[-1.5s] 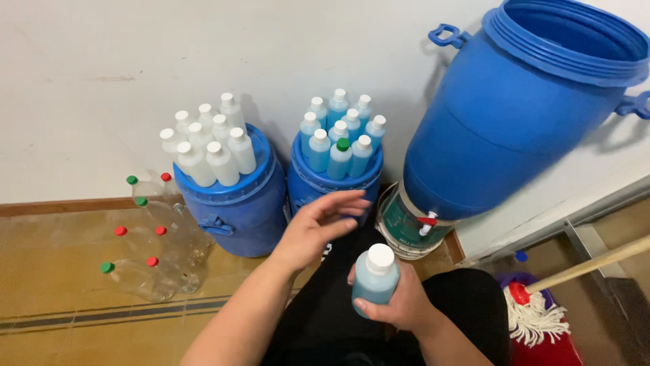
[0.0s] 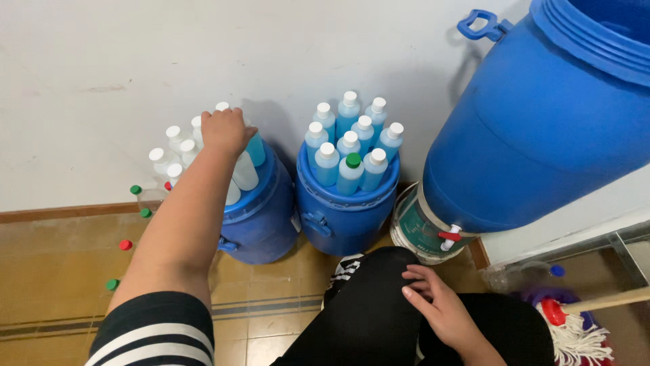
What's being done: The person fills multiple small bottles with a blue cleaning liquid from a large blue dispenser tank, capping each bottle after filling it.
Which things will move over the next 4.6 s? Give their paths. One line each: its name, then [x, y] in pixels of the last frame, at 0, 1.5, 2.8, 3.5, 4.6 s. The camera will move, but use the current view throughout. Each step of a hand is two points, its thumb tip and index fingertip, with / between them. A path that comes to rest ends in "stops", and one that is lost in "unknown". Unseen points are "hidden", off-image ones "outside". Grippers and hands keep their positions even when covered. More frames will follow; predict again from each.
small translucent plastic bottle: [243, 168] [466, 336] [434, 252] [437, 252] [439, 252]
red tap handle: [449, 236] [449, 236] [455, 232] [453, 242] [459, 246]
left hand: [256, 127]/[236, 124] [456, 320]/[481, 290] [431, 269]/[425, 254] [438, 270]/[433, 255] [436, 270]/[434, 253]
right hand: [407, 288]/[406, 269] [429, 324]/[448, 295] [434, 231]/[445, 256] [440, 256]/[456, 259] [446, 233]/[459, 253]

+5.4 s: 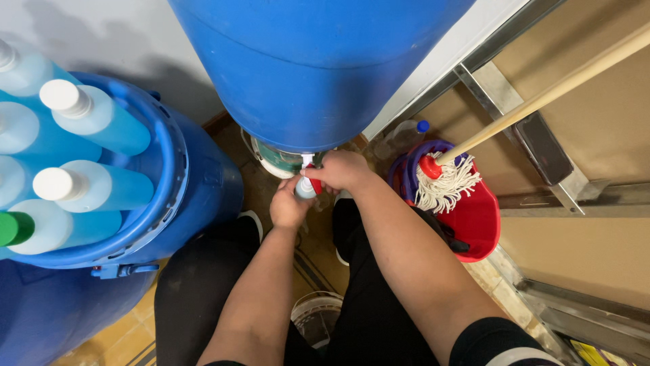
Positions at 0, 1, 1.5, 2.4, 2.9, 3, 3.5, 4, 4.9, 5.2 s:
red tap handle: [316, 184] [316, 184] [316, 185] [317, 185] [317, 185] [317, 185] [316, 184] [316, 184] [311, 171] [313, 173]

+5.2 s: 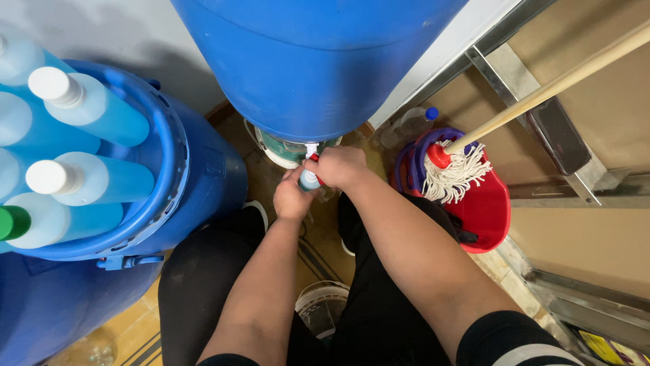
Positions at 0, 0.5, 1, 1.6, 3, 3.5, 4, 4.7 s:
small translucent plastic bottle: [309, 180] [307, 179] [305, 209] [303, 275] hidden outside outside outside
left hand: [319, 191]/[309, 167] [320, 189]/[310, 166] [307, 190]/[305, 176] [314, 251]/[297, 207] outside outside outside outside
right hand: [301, 162]/[328, 179] [305, 161]/[324, 185] [311, 147]/[294, 178] [300, 271]/[307, 199] outside outside outside/[222, 356] [284, 317]/[276, 274]

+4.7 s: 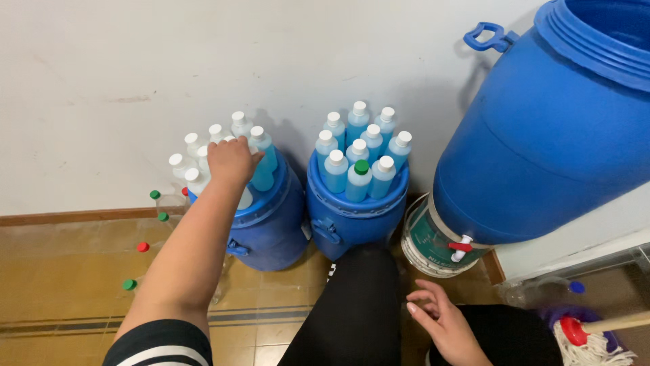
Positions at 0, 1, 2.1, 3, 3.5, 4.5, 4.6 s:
small translucent plastic bottle: [260, 171] [268, 185] hidden hidden hidden hidden hidden
small translucent plastic bottle: [244, 197] outside [487, 275] [439, 269] stops
red tap handle: [459, 246] [459, 246] [459, 246] [457, 245] [460, 257] [458, 263] [458, 263]
left hand: [263, 152]/[242, 152] [397, 360]/[410, 331] [454, 279]/[461, 275] [440, 289]/[427, 269] [445, 289]/[433, 270] [446, 284]/[437, 268] [445, 284]/[437, 269]
right hand: [412, 306]/[416, 283] outside/[376, 334] [467, 273]/[490, 263] [442, 238]/[457, 266] [450, 265]/[468, 269] [451, 251]/[464, 265] [451, 251]/[465, 265]

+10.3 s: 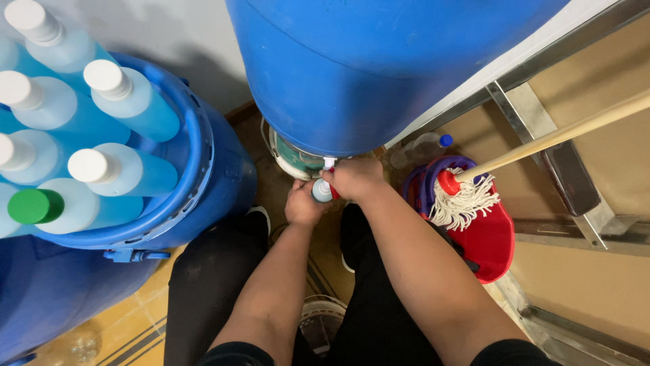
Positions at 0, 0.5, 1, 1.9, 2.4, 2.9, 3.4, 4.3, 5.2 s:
small translucent plastic bottle: [322, 190] [321, 190] [325, 195] outside outside outside outside outside outside
left hand: [332, 204]/[320, 184] [330, 200]/[323, 186] [330, 209]/[320, 191] outside outside outside outside outside outside/[317, 352]
right hand: [318, 173]/[344, 180] [330, 164]/[325, 186] [334, 171]/[327, 206] outside/[282, 358] outside outside outside/[253, 354] outside/[274, 357] outside/[312, 330]

